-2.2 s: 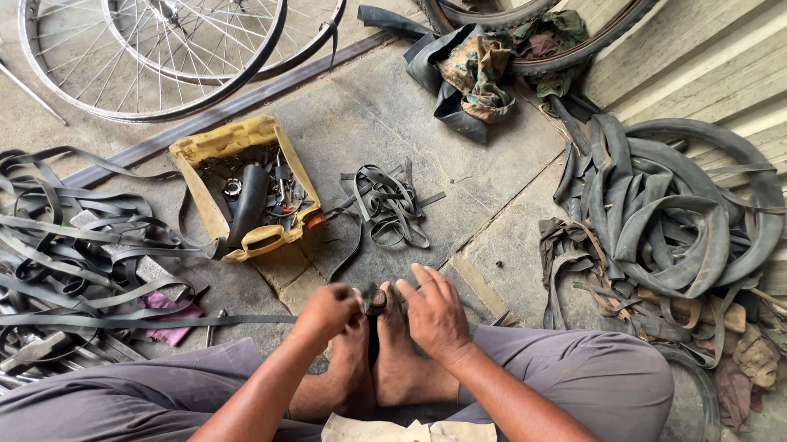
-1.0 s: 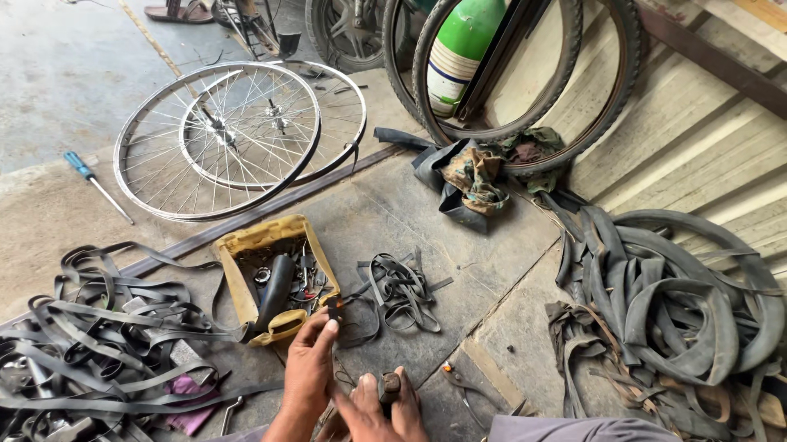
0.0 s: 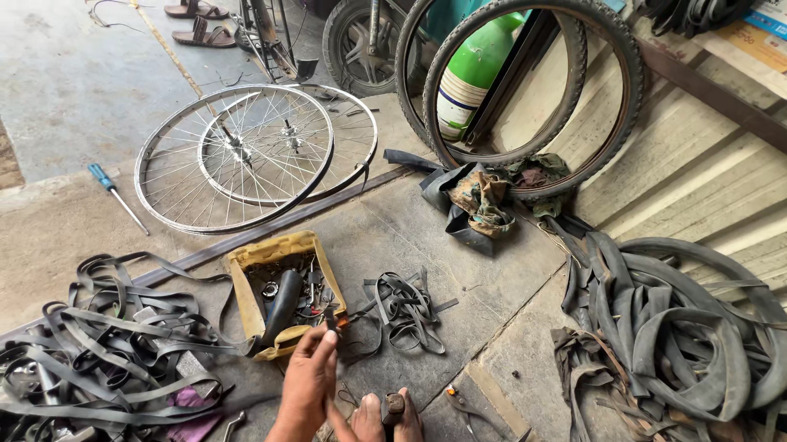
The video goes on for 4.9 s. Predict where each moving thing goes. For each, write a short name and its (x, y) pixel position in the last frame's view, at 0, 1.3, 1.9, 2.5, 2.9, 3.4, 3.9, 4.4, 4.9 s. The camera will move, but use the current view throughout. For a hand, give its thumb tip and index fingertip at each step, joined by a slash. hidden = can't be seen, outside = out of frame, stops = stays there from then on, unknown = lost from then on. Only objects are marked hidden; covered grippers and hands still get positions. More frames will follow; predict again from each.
grey rubber strip: (369, 344) (374, 337) (369, 342) (368, 332) (357, 341) (359, 331) (365, 325) (365, 323) (389, 350)
left hand: (332, 339)/(333, 334) (355, 346)/(356, 339) (339, 341)/(342, 337) (339, 334)/(342, 332) (331, 330)/(336, 325) (332, 333)/(336, 329) (341, 335)/(346, 333) (349, 337)/(354, 333) (377, 362)/(375, 358)
right hand: (365, 402)/(375, 395) (355, 411)/(354, 383) (360, 429)/(353, 420) (404, 357)/(408, 371) (344, 425)/(340, 383) (355, 408)/(346, 393) (355, 409)/(355, 378) (369, 398)/(364, 383) (391, 363)/(383, 348)

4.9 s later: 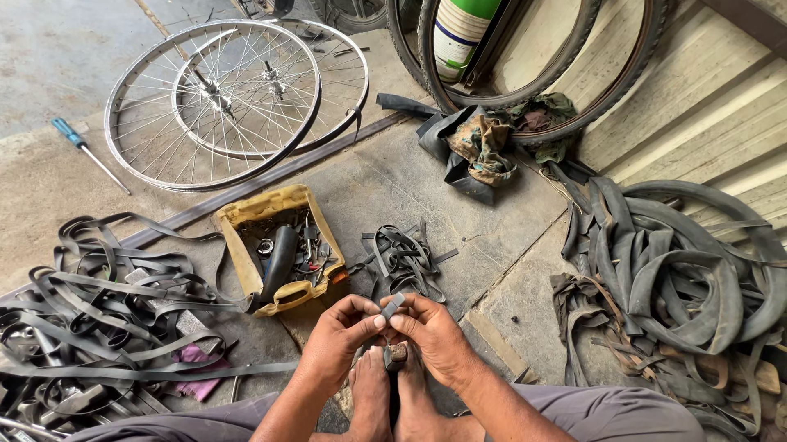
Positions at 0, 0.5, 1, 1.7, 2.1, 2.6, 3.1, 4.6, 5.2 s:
long grey rubber strip: (243, 370) (246, 370) (253, 369) (232, 385) (240, 366) (231, 362) (229, 363) (239, 361) (268, 363)
grey rubber strip: (392, 306) (402, 312) (429, 347) (439, 392) (398, 316) (382, 331) (384, 328) (393, 314) (396, 318)
left hand: (380, 319)/(378, 315) (387, 321)/(384, 318) (404, 360)/(395, 354) (407, 399)/(400, 387) (363, 326)/(358, 321) (360, 331)/(371, 327) (361, 331)/(372, 325) (356, 320)/(354, 330) (382, 353)/(385, 349)
right hand: (395, 319)/(385, 304) (397, 325)/(392, 311) (420, 362)/(414, 342) (426, 402)/(428, 381) (414, 315)/(417, 306) (384, 319)/(387, 314) (377, 322)/(383, 317) (420, 316)/(412, 301) (468, 373)/(476, 351)

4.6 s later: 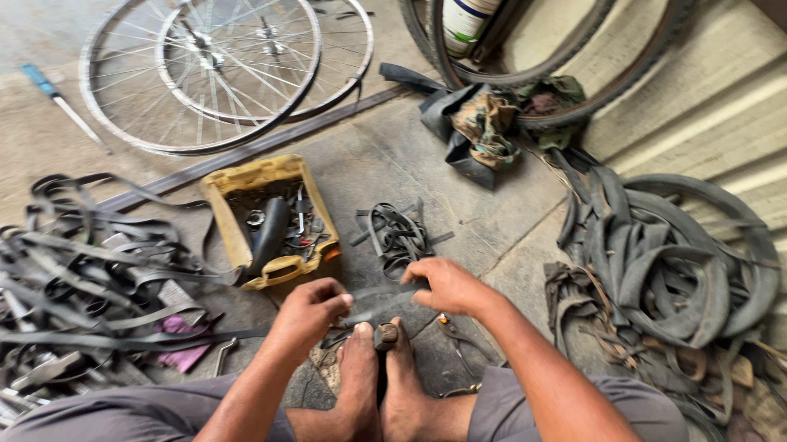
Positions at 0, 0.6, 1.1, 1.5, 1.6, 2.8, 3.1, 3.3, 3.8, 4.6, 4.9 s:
long grey rubber strip: (228, 335) (256, 338) (262, 337) (270, 337) (266, 340) (244, 338) (244, 341) stops
brass-handled scissors: (460, 392) (460, 392) (460, 392) (460, 392) (468, 400) (406, 324) (392, 326) (384, 334) (393, 332) (378, 338) (379, 336)
left hand: (351, 299)/(348, 308) (373, 332)/(376, 329) (377, 338)/(376, 328) (377, 337)/(376, 326) (375, 337)/(375, 325) (370, 341)/(371, 322) (368, 341)/(370, 322) (370, 341)/(373, 326) (369, 340)/(368, 325) stops
right hand: (414, 297)/(407, 282) (453, 355)/(463, 334) (486, 337)/(488, 330) (496, 387)/(493, 383) (483, 381)/(481, 379) (405, 349)/(413, 338) (399, 354)/(409, 349) (389, 359)/(401, 351) (394, 356)/(405, 351) (404, 362)/(405, 347) (404, 362)/(406, 347)

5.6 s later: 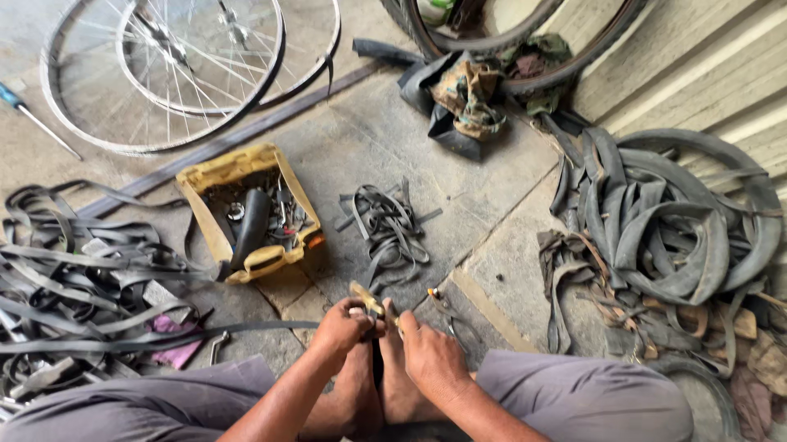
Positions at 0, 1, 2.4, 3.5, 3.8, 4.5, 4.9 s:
long grey rubber strip: (252, 325) (252, 331) (218, 339) (59, 344) (65, 360) hidden hidden
grey rubber strip: (382, 270) (383, 270) (402, 281) (229, 286) (213, 302) (342, 318) (348, 319)
brass-handled scissors: (379, 308) (386, 299) (518, 305) stops
left hand: (369, 321)/(371, 306) (368, 326)/(367, 306) (350, 312)/(349, 308) (350, 315)/(367, 318) (350, 323)/(371, 327) (344, 318)/(340, 305) (353, 323)/(347, 328)
right hand: (407, 338)/(410, 328) (409, 335)/(413, 324) (375, 311)/(378, 309) (439, 274)/(431, 284) (384, 282)/(383, 287) (328, 361)/(327, 354) (355, 317)/(357, 325)

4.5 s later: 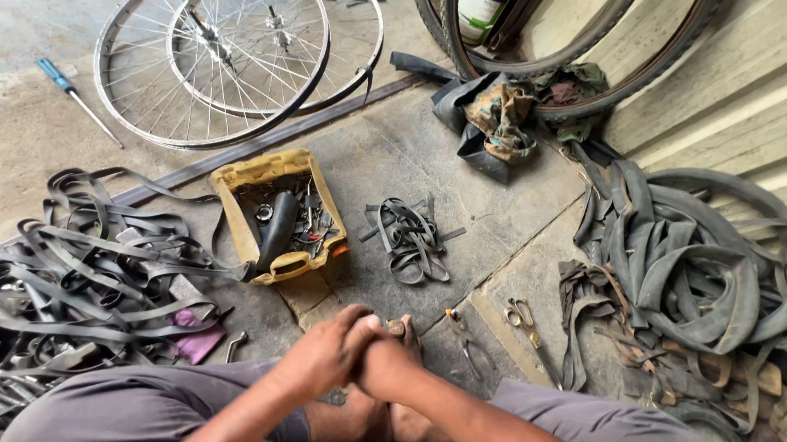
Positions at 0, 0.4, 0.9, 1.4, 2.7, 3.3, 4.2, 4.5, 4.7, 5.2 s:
grey rubber strip: (366, 324) (373, 325) (361, 305) (367, 306) (382, 308) (404, 319) (404, 295) stops
grey rubber strip: hidden (418, 258) (399, 239) (445, 234) (441, 264) (433, 279) (439, 263) (438, 265) (439, 264) (429, 275)
left hand: (375, 326)/(368, 312) (378, 331)/(371, 335) (356, 307)/(355, 312) (362, 308)/(361, 309) (390, 308)/(393, 295) (420, 317)/(414, 328) (399, 305)/(412, 283) (397, 298)/(402, 296) (396, 299)/(401, 296) (399, 304)/(407, 304)
right hand: (347, 365)/(346, 358) (379, 324)/(380, 332) (404, 247)/(396, 233) (475, 229)/(474, 229) (439, 271)/(439, 256) (433, 266)/(433, 252) (439, 272)/(427, 278) (441, 273)/(429, 276) (441, 274)/(430, 276) (435, 280)/(434, 279)

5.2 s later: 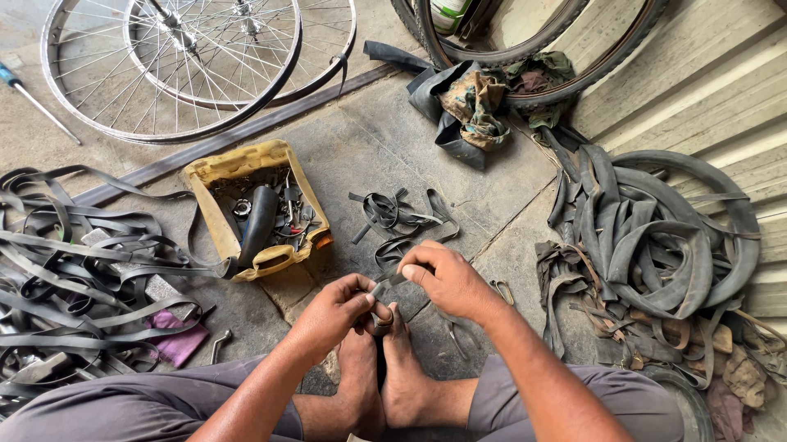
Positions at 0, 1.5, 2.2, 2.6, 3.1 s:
grey rubber strip: (400, 264) (408, 255) stops
right hand: (406, 270)/(406, 269) (385, 283)/(377, 279) (386, 282)/(375, 285) (388, 287)/(373, 284) (378, 288)/(372, 289)

